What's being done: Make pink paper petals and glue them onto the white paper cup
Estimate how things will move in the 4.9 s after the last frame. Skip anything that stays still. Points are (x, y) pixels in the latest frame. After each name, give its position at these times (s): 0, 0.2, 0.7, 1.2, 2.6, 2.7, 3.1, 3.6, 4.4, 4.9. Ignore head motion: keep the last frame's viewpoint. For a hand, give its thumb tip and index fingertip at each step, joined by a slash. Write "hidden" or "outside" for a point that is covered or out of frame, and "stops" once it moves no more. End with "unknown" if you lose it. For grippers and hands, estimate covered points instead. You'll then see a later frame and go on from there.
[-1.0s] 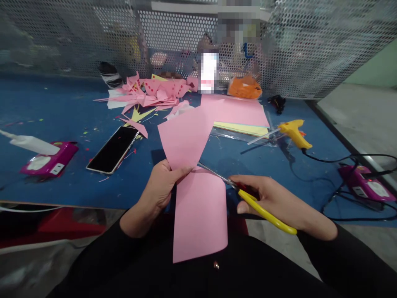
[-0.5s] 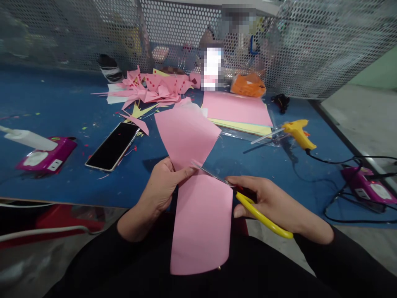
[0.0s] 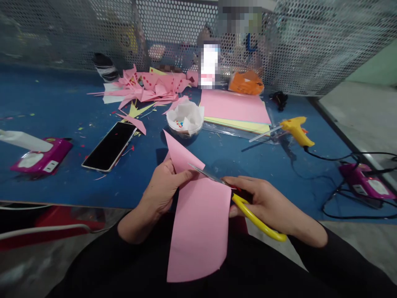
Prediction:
pink paper triangle: (200, 225) (200, 225) (199, 226) (200, 225) (201, 218) (201, 218) (200, 219) (200, 222) (199, 224) (204, 201)
scissors with yellow and red handles: (234, 195) (234, 195) (235, 195) (235, 195) (244, 196) (243, 195) (238, 190) (237, 189) (235, 189) (236, 174)
pink paper offcut strip: (182, 152) (183, 157) (184, 157) (183, 157) (181, 153) (181, 152) (181, 154) (181, 154) (178, 153) (178, 125)
right hand: (222, 211)/(215, 186) (222, 208)/(214, 185) (222, 208)/(217, 197) (223, 208)/(212, 191) (247, 219)/(220, 192) (243, 218)/(218, 190) (239, 211)/(214, 189) (239, 208)/(215, 192) (232, 209)/(211, 188) (236, 191)/(212, 176)

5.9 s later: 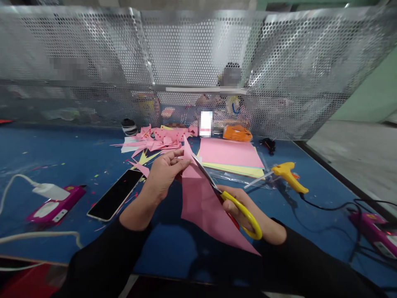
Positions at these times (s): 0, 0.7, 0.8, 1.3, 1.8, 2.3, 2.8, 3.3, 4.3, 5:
pink paper triangle: (206, 207) (205, 207) (205, 207) (203, 208) (205, 207) (207, 210) (205, 209) (203, 210) (202, 222) (201, 224)
left hand: (195, 158)/(189, 152) (196, 166)/(190, 158) (196, 166)/(190, 158) (195, 164)/(192, 161) (197, 167)/(195, 161) (199, 171)/(197, 164) (194, 163)/(193, 174) (193, 165)/(192, 175) (195, 166)/(188, 178) (193, 167)/(188, 177)
right hand: (224, 204)/(219, 207) (220, 206)/(218, 207) (220, 206)/(217, 207) (218, 206)/(215, 207) (219, 209)/(213, 207) (220, 206)/(215, 206) (218, 206)/(215, 207) (215, 208)/(211, 206) (219, 206)/(209, 204) (214, 210)/(210, 207)

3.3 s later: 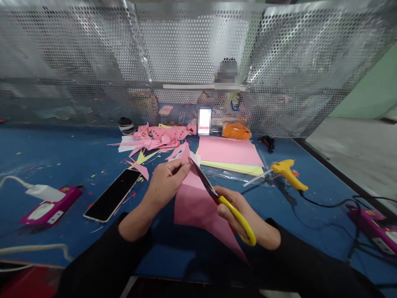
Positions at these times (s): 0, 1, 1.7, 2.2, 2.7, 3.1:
pink paper triangle: (202, 209) (201, 222) stops

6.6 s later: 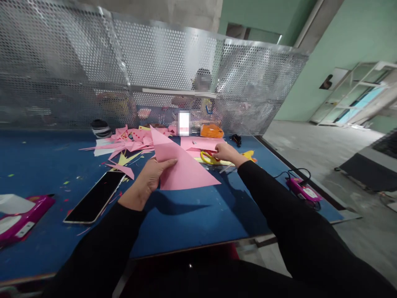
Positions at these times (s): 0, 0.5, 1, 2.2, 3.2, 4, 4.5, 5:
pink paper triangle: (184, 169) (178, 167) (178, 165) (181, 169) (177, 161) (179, 167) (180, 165) (178, 163)
scissors with yellow and red handles: (208, 155) (208, 151) (219, 163) (224, 178) (215, 189) (213, 188) stops
left hand: (180, 159)/(175, 155) (176, 159)/(172, 156) (175, 156)/(171, 153) (179, 159)/(175, 157) (182, 162)/(178, 161) (189, 168)/(183, 164) (190, 167)/(185, 161) unknown
right hand: (209, 152)/(210, 150) (204, 151)/(206, 150) (215, 168)/(213, 163) (217, 185)/(216, 172) (208, 196)/(204, 184) stops

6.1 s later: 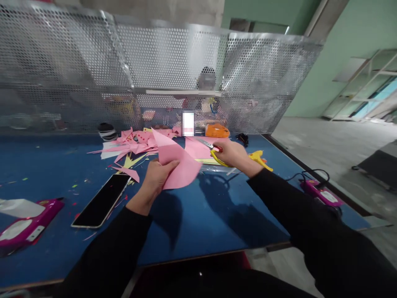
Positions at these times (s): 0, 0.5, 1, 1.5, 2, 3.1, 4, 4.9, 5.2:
pink paper triangle: (179, 164) (182, 169) (184, 149) (203, 208) (206, 204) (204, 199) stops
left hand: (182, 162)/(177, 161) (184, 163)/(180, 162) (184, 164)/(182, 164) (186, 222)/(195, 216) (186, 219)/(188, 214) (175, 214)/(176, 219) (174, 213)/(173, 221) (174, 213)/(173, 221) (177, 216)/(190, 205)
right hand: (214, 153)/(215, 151) (206, 151)/(207, 149) (204, 158)/(197, 158) (219, 222)/(206, 216) (213, 206)/(212, 215) (212, 195)/(222, 206) (211, 195)/(219, 200) (209, 192)/(218, 199) (209, 194)/(217, 195)

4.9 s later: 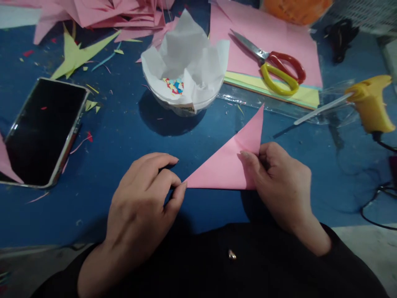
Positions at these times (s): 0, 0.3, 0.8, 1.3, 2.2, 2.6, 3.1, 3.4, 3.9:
pink paper triangle: (233, 161) (232, 161) (227, 160) (228, 158) (238, 162) (235, 163) (230, 162) (241, 167) (207, 169)
left hand: (178, 178)/(177, 186) (184, 185)/(208, 169) (187, 190)/(208, 177) (206, 202)/(215, 175) (210, 207)/(213, 178) (212, 208)/(216, 178) (188, 223)/(189, 192) (206, 200)/(209, 181) (150, 190)/(163, 182)
right hand: (244, 150)/(253, 161) (240, 151)/(252, 153) (240, 151)/(248, 144) (236, 147)/(249, 143) (203, 233)/(212, 184) (237, 210)/(240, 181) (232, 193)/(220, 177) (242, 195)/(226, 179) (332, 181)/(301, 156)

